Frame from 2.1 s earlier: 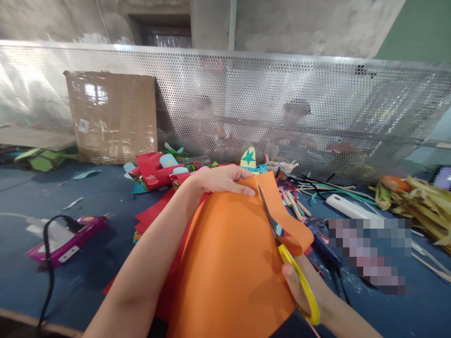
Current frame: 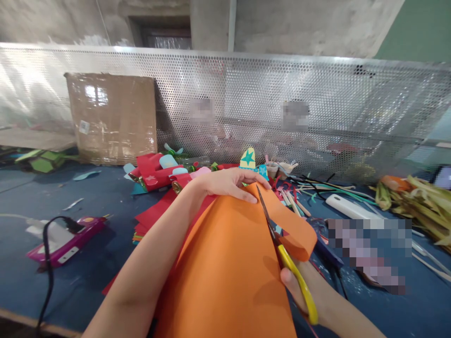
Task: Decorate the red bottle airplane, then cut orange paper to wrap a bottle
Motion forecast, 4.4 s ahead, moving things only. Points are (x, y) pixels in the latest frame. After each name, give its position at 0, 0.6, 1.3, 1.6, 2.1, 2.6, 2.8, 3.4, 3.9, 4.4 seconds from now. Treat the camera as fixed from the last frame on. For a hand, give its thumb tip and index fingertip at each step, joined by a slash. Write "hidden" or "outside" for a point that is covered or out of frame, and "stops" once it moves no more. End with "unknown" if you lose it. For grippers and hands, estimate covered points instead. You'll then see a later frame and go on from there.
orange paper strip: (288, 222) (289, 226) (290, 228) (291, 228) (290, 228) (290, 227) (291, 227) (292, 227) stops
left hand: (258, 204)/(273, 190) (259, 208)/(271, 201) (259, 210)/(272, 200) (257, 209)/(272, 199) (261, 211)/(273, 201) (261, 212)/(273, 204) (261, 212)/(272, 206) (262, 212)/(271, 206) (261, 212)/(269, 208) (262, 216)/(266, 212)
right hand: (281, 270)/(257, 226) (277, 269)/(257, 229) (277, 265)/(258, 225) (279, 266)/(258, 224) (276, 265)/(259, 225) (271, 260)/(256, 230) stops

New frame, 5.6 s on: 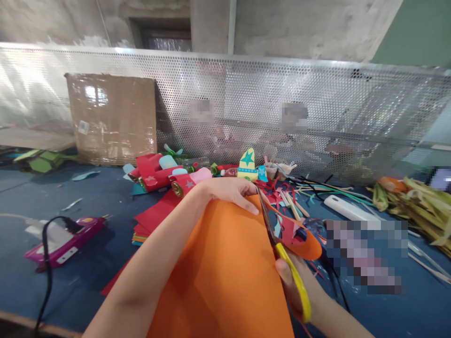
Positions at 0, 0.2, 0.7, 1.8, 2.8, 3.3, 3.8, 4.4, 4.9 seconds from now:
large orange paper sheet: (224, 269) (225, 269) (222, 250) (218, 241) (307, 182) (264, 197) (267, 194) (262, 210) (263, 217)
orange paper strip: (299, 233) (301, 237) (253, 189) (277, 206) (276, 217) hidden hidden hidden hidden
yellow-handled scissors: (280, 249) (281, 248) (280, 231) (287, 261) stops
green plastic bottle: hidden hidden (248, 199) (248, 199) hidden hidden hidden (251, 180) (268, 189)
left hand: (259, 218)/(263, 213) (257, 215)/(268, 205) (240, 190)/(250, 177) (245, 185)/(251, 177) unknown
right hand: (271, 260)/(257, 238) (276, 260)/(259, 239) (280, 235)/(285, 239) (281, 204)/(276, 201) (328, 197)/(326, 195) (296, 209)/(295, 207) (297, 207)/(298, 207) (289, 206)/(305, 182) (295, 204)/(295, 207)

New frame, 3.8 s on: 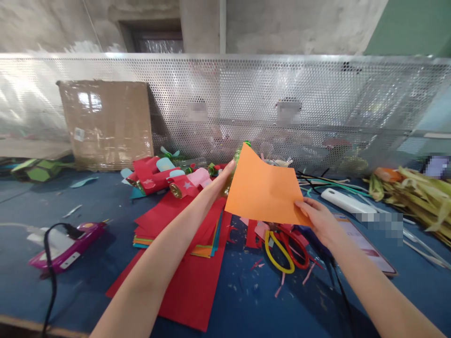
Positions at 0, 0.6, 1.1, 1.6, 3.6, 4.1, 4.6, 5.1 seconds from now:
large orange paper sheet: (264, 191) (259, 207) (260, 213) (257, 216) (265, 179) (259, 185) (270, 186) (274, 193)
green plastic bottle: hidden (247, 178) (263, 186) (279, 185) (302, 187) (301, 192) (307, 190) (306, 189)
right hand: (293, 202)/(295, 202) (285, 201)/(300, 177) (289, 199)/(291, 202) (295, 197)/(298, 200) unknown

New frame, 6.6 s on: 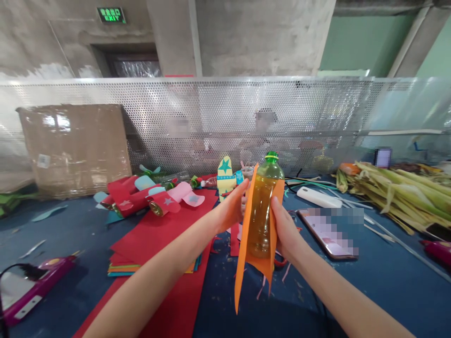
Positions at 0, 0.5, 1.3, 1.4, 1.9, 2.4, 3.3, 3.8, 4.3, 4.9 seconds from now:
large orange paper sheet: (248, 230) (260, 232) (260, 235) (260, 235) (249, 221) (246, 220) (244, 218) (241, 210) (241, 202) (253, 227)
green plastic bottle: (264, 207) (264, 211) (263, 213) (262, 213) (249, 206) (247, 204) (245, 203) (239, 197) (238, 192) (260, 206)
right hand: (270, 195)/(259, 196) (264, 204)/(263, 190) (268, 205)/(267, 188) (270, 202)/(267, 188) (257, 209)/(260, 190) (257, 213)/(253, 193) (254, 216)/(254, 204) (248, 219)/(252, 195) (247, 229)/(246, 195) (277, 206)/(275, 187)

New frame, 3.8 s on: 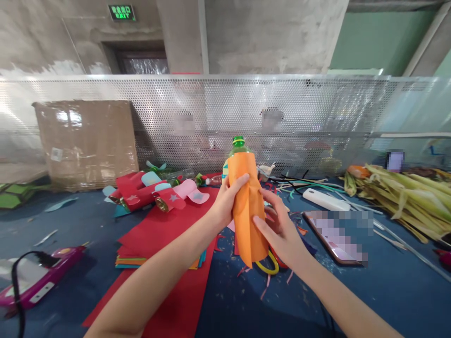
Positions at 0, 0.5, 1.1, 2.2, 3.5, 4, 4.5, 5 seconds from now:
large orange paper sheet: (247, 208) (248, 200) (261, 227) (261, 227) (255, 227) (248, 222) (253, 223) (248, 209)
green plastic bottle: (246, 195) (245, 190) (268, 205) (266, 208) (259, 208) (250, 204) (255, 207) (246, 195)
left hand: (249, 176)/(244, 175) (249, 176)/(247, 177) (284, 216)/(271, 182) (284, 220)/(271, 186) (278, 209)/(271, 189) (263, 196)/(259, 182) (269, 200)/(259, 181) (253, 182)/(250, 180)
right hand: (255, 218)/(259, 194) (253, 229)/(253, 194) (286, 206)/(286, 187) (296, 194)/(296, 172) unknown

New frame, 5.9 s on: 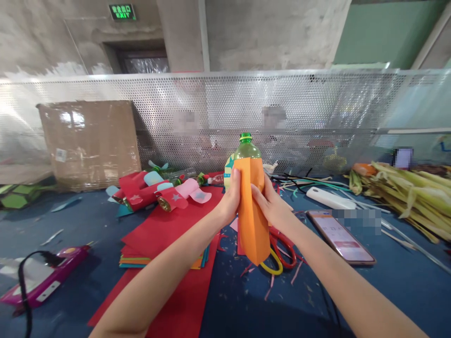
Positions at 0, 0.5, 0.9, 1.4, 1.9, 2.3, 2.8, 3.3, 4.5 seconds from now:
large orange paper sheet: (252, 209) (255, 210) (255, 211) (256, 212) (255, 210) (250, 209) (248, 226) (231, 212) (246, 222)
green plastic bottle: (250, 193) (252, 194) (253, 194) (254, 195) (252, 194) (247, 195) (242, 214) (223, 205) (235, 215)
left hand: (237, 167)/(258, 175) (235, 170)/(253, 168) unknown
right hand: (250, 183)/(249, 165) (249, 186)/(262, 161) (250, 187)/(263, 158) (253, 188)/(266, 158) (253, 190)/(265, 158) (240, 208)/(255, 164) (237, 219)/(237, 178) (234, 225)/(237, 211) (248, 229)/(254, 223)

